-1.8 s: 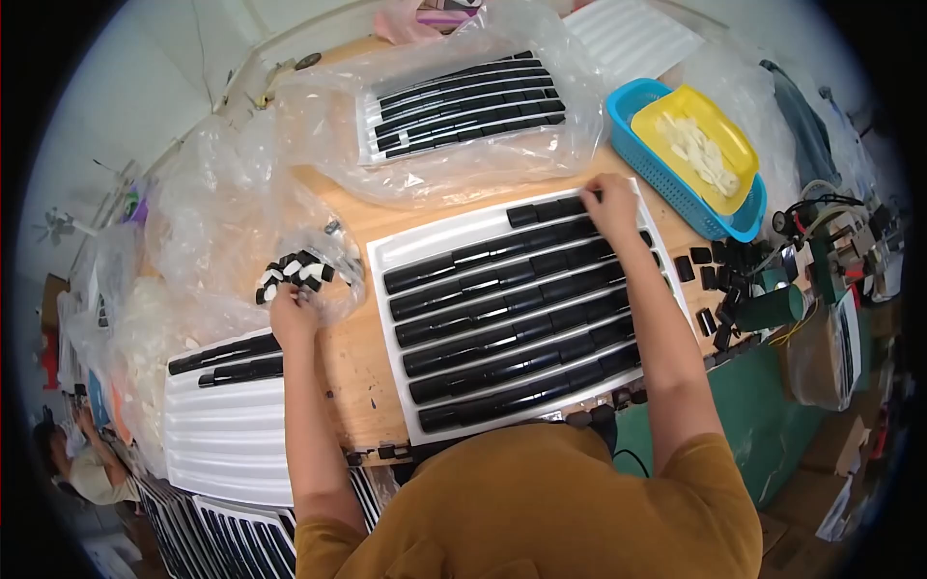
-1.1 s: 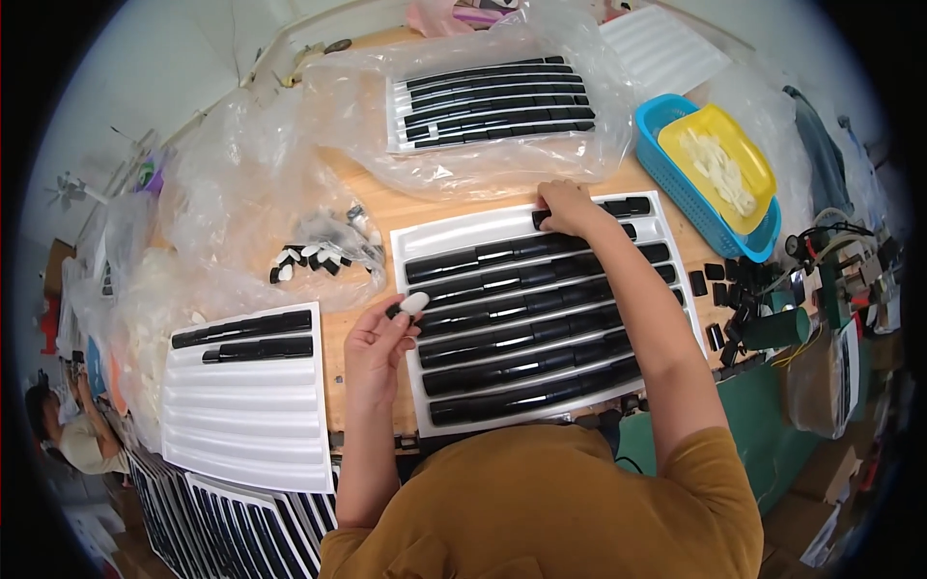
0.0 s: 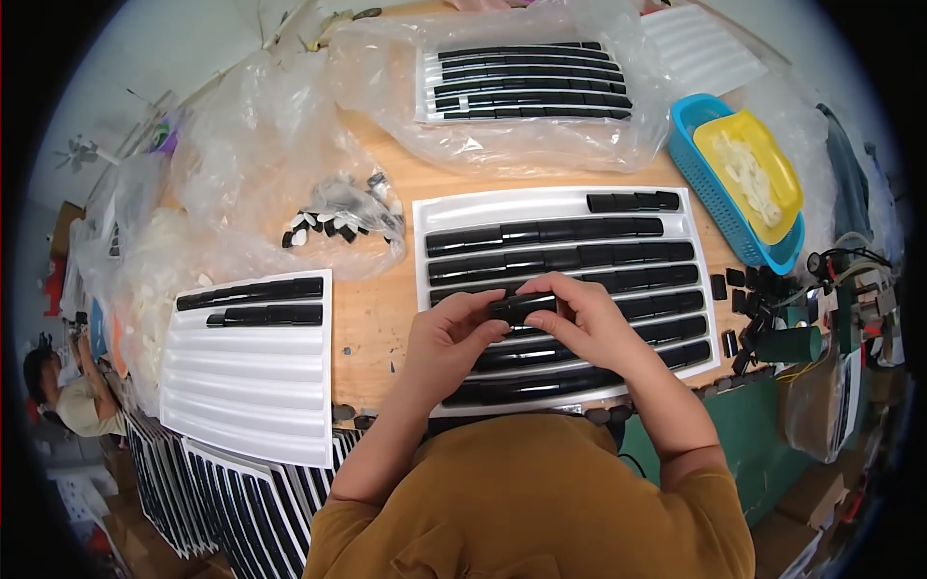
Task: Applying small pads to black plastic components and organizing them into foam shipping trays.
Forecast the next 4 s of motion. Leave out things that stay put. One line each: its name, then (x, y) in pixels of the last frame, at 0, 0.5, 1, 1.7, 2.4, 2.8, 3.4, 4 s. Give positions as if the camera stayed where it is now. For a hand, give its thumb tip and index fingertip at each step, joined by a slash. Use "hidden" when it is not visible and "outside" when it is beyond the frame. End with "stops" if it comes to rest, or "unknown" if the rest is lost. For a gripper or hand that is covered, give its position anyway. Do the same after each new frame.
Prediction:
black plastic cap: (533, 305) (525, 323) (494, 396) (675, 224) (662, 225) stops
black plastic cap: (600, 203) (600, 203) (600, 203) (600, 203) (600, 203) (601, 203) (576, 183) (517, 267)
left hand: (497, 325)/(500, 293) (497, 342)/(508, 310) (473, 340)/(510, 294) (318, 275)/(322, 270) (322, 275)/(326, 272) (336, 261)/(340, 260) (401, 238)/(398, 232) (386, 267)/(369, 264)
right hand: (532, 320)/(527, 295) (524, 337)/(518, 316) (493, 417)/(494, 395) (677, 226)/(682, 220) (675, 214)/(688, 216) (609, 212)/(606, 194) (578, 200)/(585, 185) (526, 274)/(515, 254)

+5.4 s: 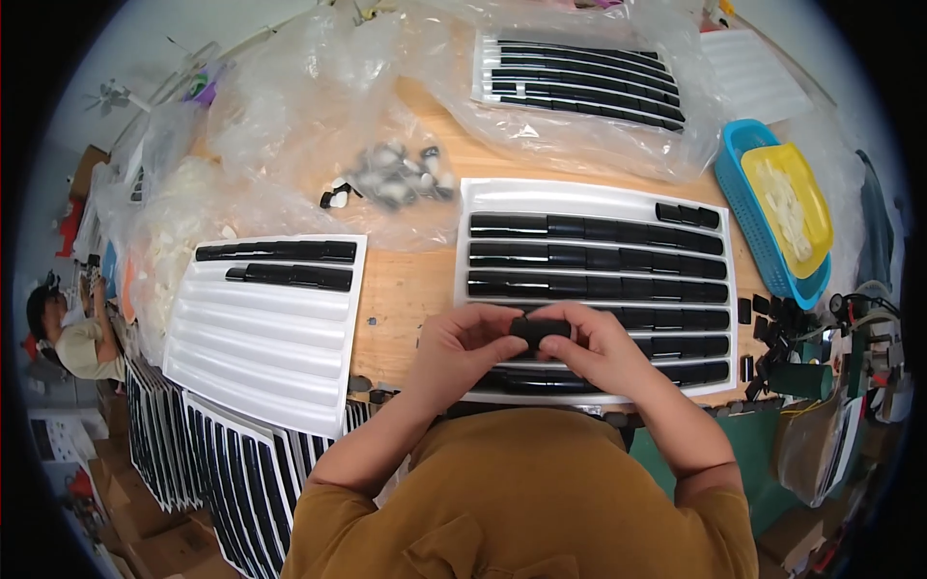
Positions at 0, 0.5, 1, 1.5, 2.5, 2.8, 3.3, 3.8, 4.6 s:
black plastic cap: (545, 331) (493, 383) (496, 195) stops
black plastic cap: (710, 219) (710, 219) (710, 219) (709, 219) (708, 219) (632, 234) (561, 286) (548, 310) (504, 376)
white pad on black base: hidden hidden hidden hidden (379, 196) (474, 244) (514, 289) (516, 311) hidden
clear plastic bag of pads: (333, 142) (333, 142) (335, 133) (333, 124) (345, 127) stops
left hand: (513, 337)/(519, 315) (465, 305)/(508, 277) (438, 166)/(437, 170) (460, 163)/(459, 153) (369, 200)/(372, 184) (455, 261)/(464, 234) (496, 306)/(495, 271) (518, 327)/(524, 289) (467, 289)/(499, 259)
right hand: (545, 344)/(539, 326) (501, 394)/(499, 369) (496, 202)/(515, 189) (677, 194)/(686, 192) (702, 215)/(721, 214) (633, 238)/(632, 224) (562, 296)/(556, 277) (555, 321)/(550, 299) (512, 390)/(499, 367)

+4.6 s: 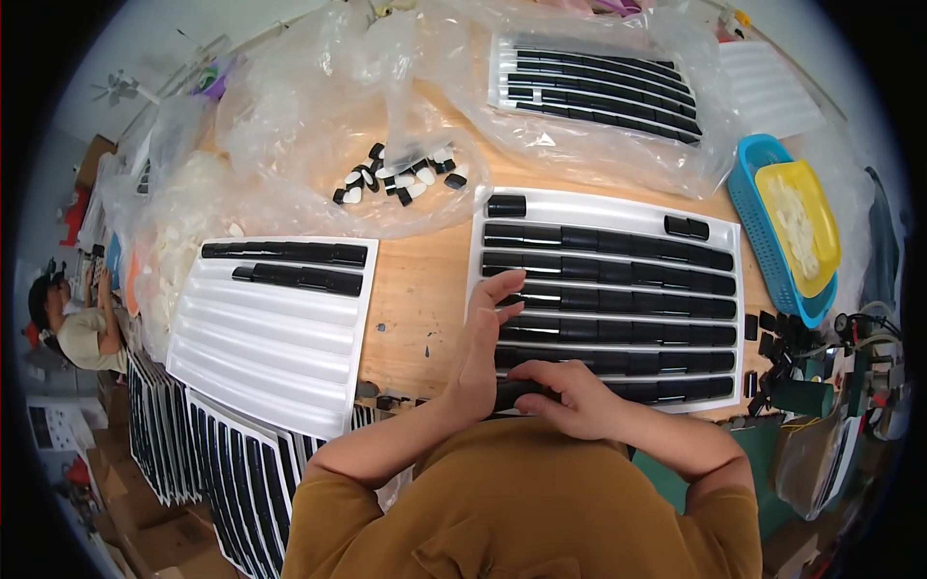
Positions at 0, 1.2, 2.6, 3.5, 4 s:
black plastic cap: (516, 392) (543, 207) stops
black plastic cap: (698, 230) (694, 229) (579, 307) (520, 346) (580, 210)
white pad on black base: hidden (401, 200) (541, 305) hidden hidden
left hand: (482, 305)/(513, 273) (400, 203)/(388, 206) (545, 322)/(549, 296) (502, 274)/(510, 251) (464, 178)/(443, 179)
right hand: (521, 403)/(509, 379) (689, 232)/(712, 237) (582, 320)/(576, 292) (531, 346)/(520, 322) (587, 211)/(596, 211)

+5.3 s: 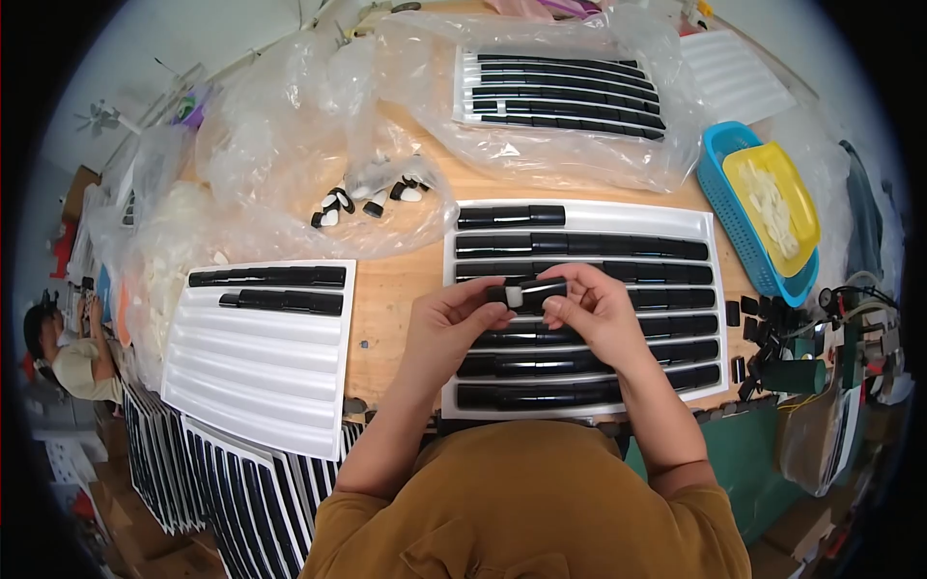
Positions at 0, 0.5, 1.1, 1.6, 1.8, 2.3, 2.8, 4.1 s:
black plastic cap: (543, 291) (533, 316) (505, 386) (598, 213) (589, 211) (582, 214) stops
white pad on black base: (507, 295) (506, 320) hidden hidden hidden hidden hidden hidden
assembled black plastic component: (291, 301) (291, 301) (291, 301) (289, 305) (288, 307) (286, 310) (286, 296) (615, 216)
assembled black plastic component: (326, 304) (326, 304) (326, 304) (326, 304) (326, 304) (326, 304) (326, 304) (487, 289)
left hand: (497, 306)/(501, 279) (511, 331)/(518, 307) (472, 308)/(514, 284) (308, 295)/(303, 294) (327, 306)/(281, 293) (333, 301)/(285, 284) (314, 294)/(302, 280) (460, 288)/(458, 285)
right hand: (550, 301)/(544, 276) (541, 328)/(532, 305) (511, 397)/(501, 375) (607, 213)/(620, 205) (600, 215)/(611, 200) (539, 246)/(542, 231) (483, 287)/(479, 272) (511, 294)/(506, 267)

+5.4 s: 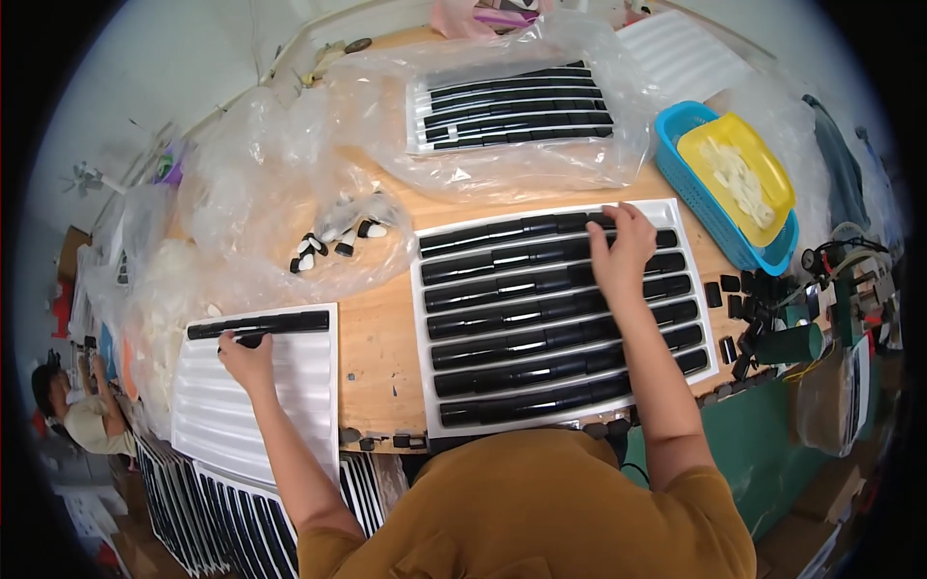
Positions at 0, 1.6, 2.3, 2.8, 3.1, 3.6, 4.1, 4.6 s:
white grooved tray filled with black parts: (559, 318) (559, 318) (556, 314) (556, 312) (558, 307) (518, 324) (282, 521) (249, 570)
assembled black plastic component: (249, 339) (624, 215) (660, 217) hidden hidden hidden hidden hidden
left hand: (269, 334)/(237, 328) (256, 329)/(250, 331) (417, 368)/(409, 355) (431, 398)/(432, 388) (431, 390)/(431, 378) (373, 436)/(377, 412) outside outside
right hand: (594, 227)/(608, 212) (591, 237)/(597, 226) (667, 212)/(676, 212) (683, 209)/(688, 212) (679, 207)/(681, 212) (699, 195)/(698, 201) (317, 200)/(337, 204) (134, 419)/(142, 412)

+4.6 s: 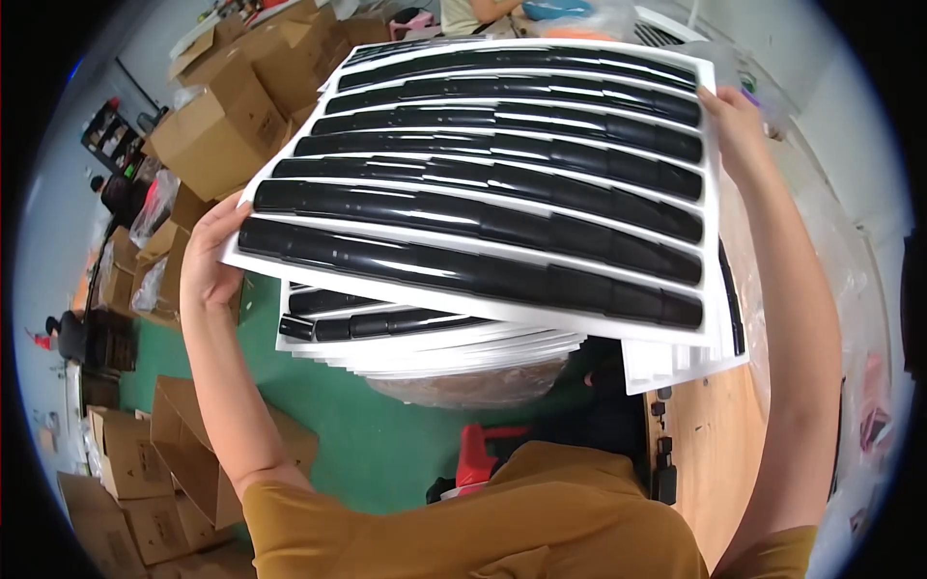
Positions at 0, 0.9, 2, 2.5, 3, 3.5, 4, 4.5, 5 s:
white grooved tray filled with black parts: (500, 177) (466, 170) (480, 192) (528, 176) stops
clear plastic bag of pads: (791, 245) (791, 245) (791, 245) (791, 245) (791, 245) (791, 245) (801, 255) (816, 256) (834, 274)
left hand: (245, 201)/(265, 185) (274, 198)/(286, 191) (292, 257)/(297, 268) (280, 252)/(268, 246) (510, 90)/(509, 84) (707, 167)/(710, 160) (773, 280)/(773, 284) (791, 343)/(801, 341) (806, 373)/(815, 373)
right hand: (700, 86)/(699, 96) (613, 80)/(614, 84) (579, 126)/(587, 118) (709, 153)/(704, 147) (711, 210)/(708, 205) (761, 350)/(758, 355) (776, 364)/(790, 359) (809, 434)/(812, 435) (784, 439)/(796, 437)

